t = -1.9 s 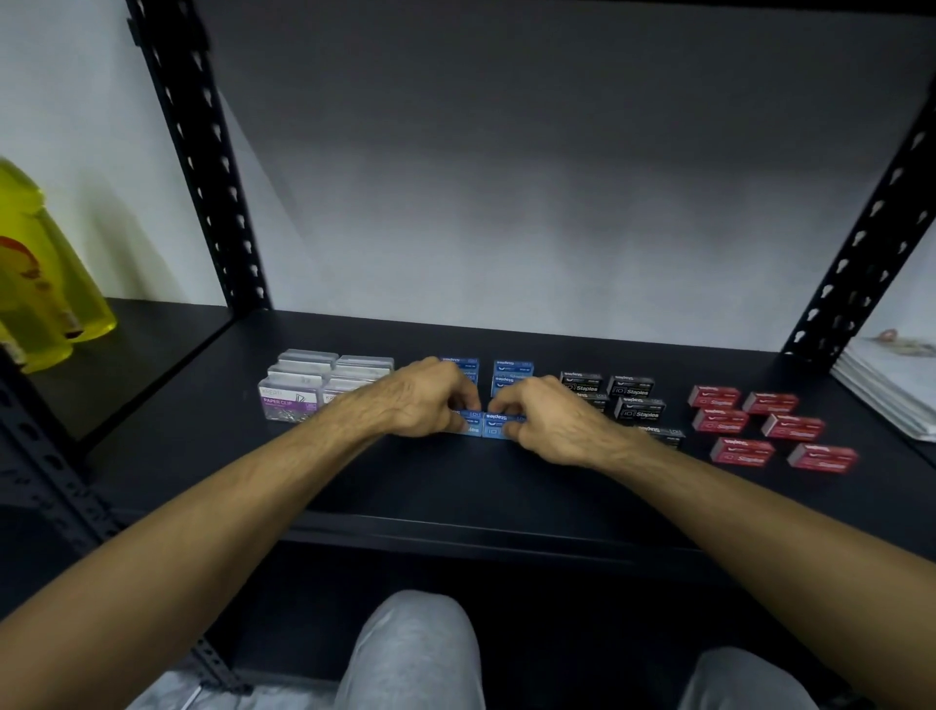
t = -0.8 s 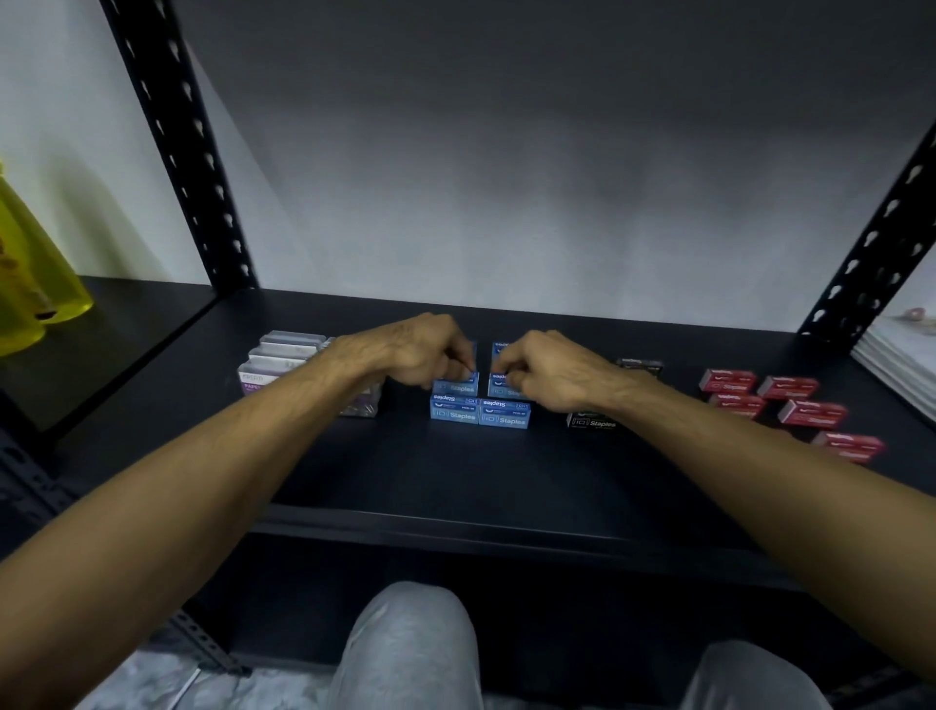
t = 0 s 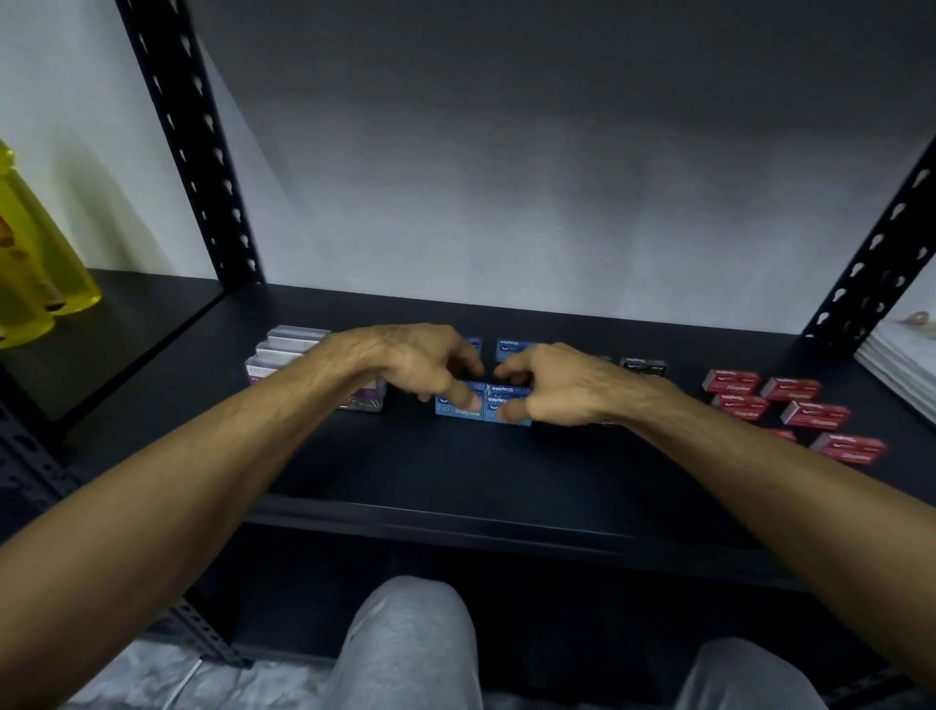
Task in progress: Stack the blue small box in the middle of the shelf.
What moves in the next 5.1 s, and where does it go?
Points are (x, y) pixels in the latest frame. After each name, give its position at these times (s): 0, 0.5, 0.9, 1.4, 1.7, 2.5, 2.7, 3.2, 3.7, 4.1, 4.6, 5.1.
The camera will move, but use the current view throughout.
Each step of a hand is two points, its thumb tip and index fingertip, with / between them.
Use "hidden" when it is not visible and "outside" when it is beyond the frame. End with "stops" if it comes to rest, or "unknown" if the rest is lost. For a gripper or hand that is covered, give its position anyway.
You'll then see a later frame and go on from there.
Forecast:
small blue staple box: (472, 344) (472, 344) (472, 344) (472, 344) (472, 344) (466, 357) (466, 370) (463, 377) stops
small blue staple box: (512, 348) (512, 348) (512, 348) (512, 348) (512, 348) (509, 357) (509, 372) (504, 381) stops
left hand: (483, 401)/(483, 375) (468, 411)/(474, 394) (466, 410)/(476, 393) (467, 413)/(477, 393) (484, 349)/(476, 333) (475, 348)/(479, 352) (475, 358)/(482, 365) (476, 370)/(484, 376) (478, 373)/(486, 381) (476, 372)/(486, 381) (468, 418)/(478, 384) (460, 416)/(474, 386)
right hand: (495, 410)/(493, 371) (500, 415)/(490, 394) (500, 414)/(488, 393) (500, 413)/(488, 391) (501, 386)/(499, 342) (518, 344)/(495, 341) (518, 361)/(489, 358) (516, 368)/(482, 372) (516, 369)/(482, 376) (517, 372)/(482, 378) (497, 422)/(489, 381) (499, 419)/(488, 385)

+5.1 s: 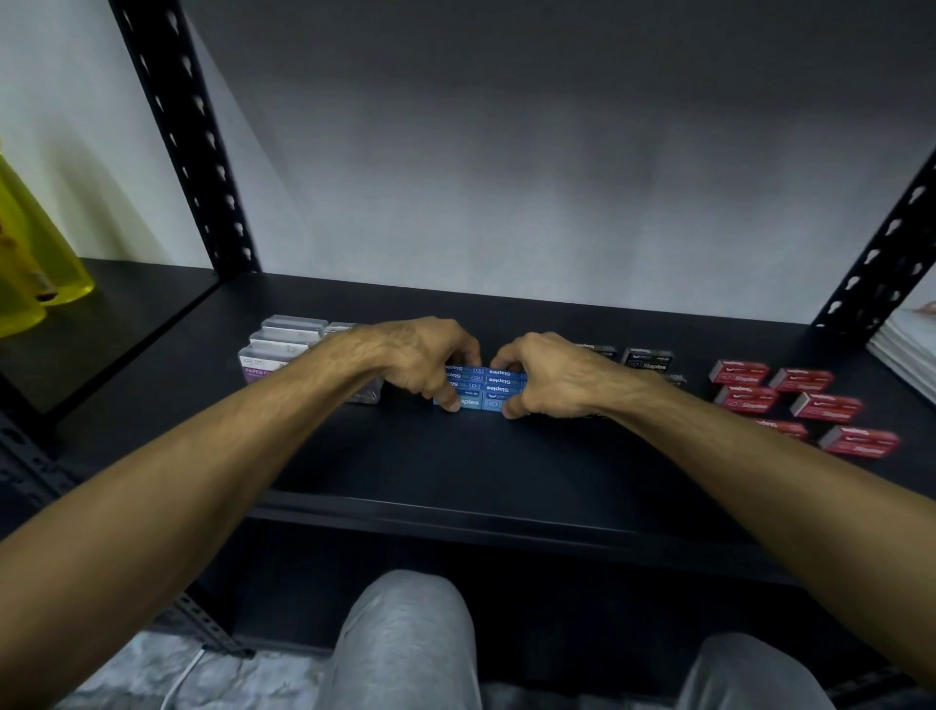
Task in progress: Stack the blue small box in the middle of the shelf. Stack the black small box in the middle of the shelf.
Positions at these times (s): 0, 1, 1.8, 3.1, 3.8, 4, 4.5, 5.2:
small blue staple box: (465, 372) hidden (439, 367) stops
small black staple box: (599, 409) (599, 409) (624, 412) (613, 415) (613, 415) (613, 415) (622, 415) (604, 415)
small black staple box: (591, 382) (591, 382) hidden (602, 386) (619, 400) (632, 396) stops
small black staple box: (673, 381) (673, 381) (673, 381) (658, 390) (664, 405) (670, 401) (667, 404) (675, 404)
left hand: (459, 408)/(474, 377) (580, 356)/(587, 348) (625, 413)/(630, 406) (615, 371)/(613, 376) (633, 386)/(626, 395) (643, 413)/(630, 394) (621, 420)/(626, 400) (608, 328)/(606, 326)
right hand: (499, 411)/(489, 376) (636, 369)/(622, 361) (671, 411)/(648, 392) (647, 366)/(627, 369) (649, 384)/(623, 384) (650, 418)/(631, 388) (648, 428)/(636, 408) (665, 347)/(647, 325)

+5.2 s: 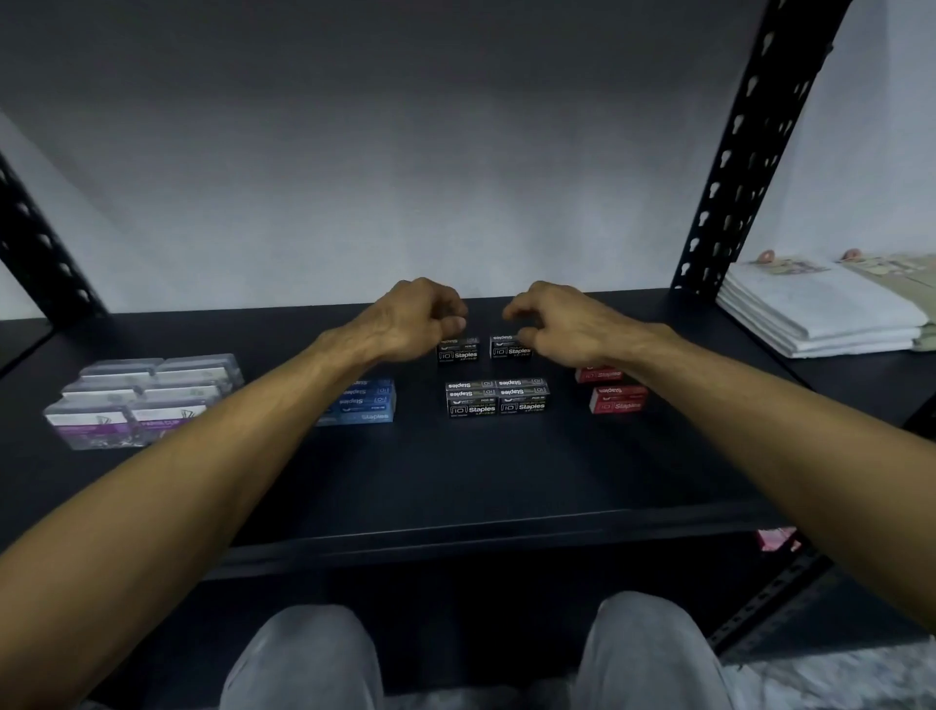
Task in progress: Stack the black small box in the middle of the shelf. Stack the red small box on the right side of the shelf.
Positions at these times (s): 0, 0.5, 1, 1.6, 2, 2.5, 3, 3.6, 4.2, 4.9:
small black staple box: (459, 350) (464, 355) (472, 380) stops
small black staple box: (509, 347) (505, 350) (510, 377) (512, 376) (512, 378) (526, 377) stops
small red staple box: (617, 400) (617, 400) (617, 400) (617, 400) (617, 400) (617, 400) (629, 397) (638, 398) (640, 399) (625, 402)
small red staple box: (720, 393) (720, 393) (720, 393) (720, 393) (720, 393) (720, 393) (724, 398) (698, 401) (686, 399) (678, 399)
left hand: (462, 321)/(464, 319) (465, 340)/(467, 348) (474, 367)/(476, 377) (494, 399)/(489, 378) (484, 414)/(486, 382) (535, 359)/(520, 316) (642, 401)/(631, 378) (643, 399)/(642, 383) (657, 392)/(638, 368) (609, 356)/(609, 360)
right hand: (518, 332)/(504, 312) (508, 334)/(486, 336) (515, 364)/(486, 369) (507, 407)/(491, 376) (515, 416)/(494, 382) (559, 375)/(540, 322) (709, 388)/(683, 370) (686, 392)/(663, 381) (687, 384)/(668, 370) (671, 348)/(646, 350)

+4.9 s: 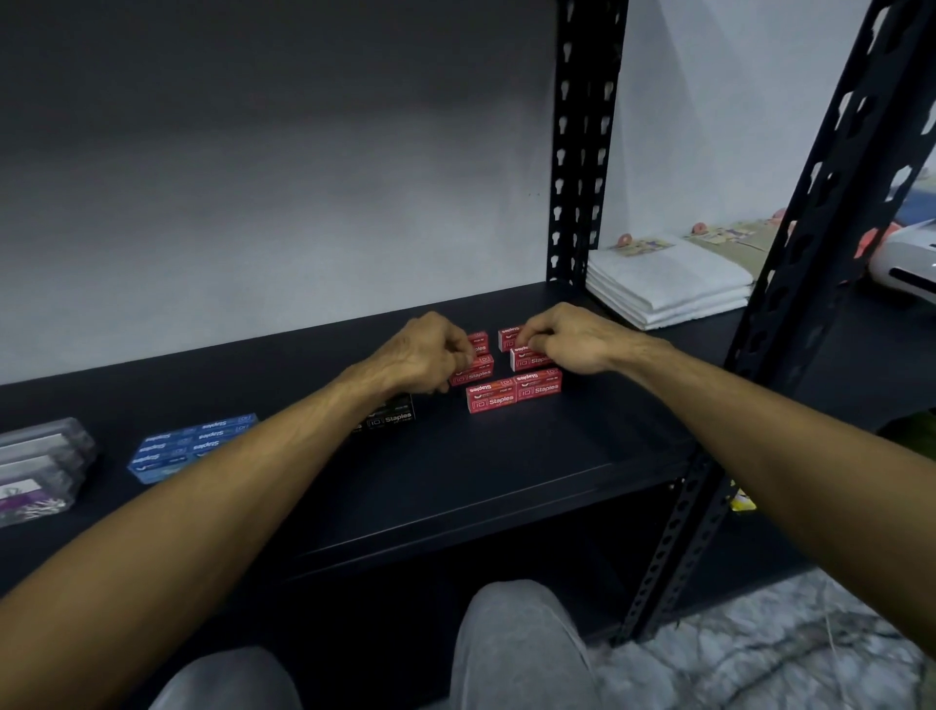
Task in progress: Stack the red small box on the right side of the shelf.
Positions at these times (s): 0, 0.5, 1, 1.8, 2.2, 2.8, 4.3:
small red staple box: (474, 370) (488, 379) (490, 380) (494, 380) (494, 378) (487, 382) (487, 382)
small red staple box: (477, 343) (477, 343) (477, 343) (477, 343) (477, 343) (477, 343) (487, 370)
small red staple box: (509, 338) (509, 338) (509, 338) (509, 338) (509, 338) (509, 338) (524, 363)
left hand: (471, 356)/(475, 359) (481, 363)/(486, 370) (488, 363)/(492, 369) (501, 400)/(504, 374) (502, 399)/(503, 372) (469, 326)/(464, 322) (490, 358)/(494, 375)
right hand: (529, 340)/(510, 345) (521, 352)/(504, 362) (522, 356)/(505, 361) (525, 397)/(507, 379) (524, 393)/(509, 381) (529, 314)/(515, 300) (524, 353)/(505, 364)

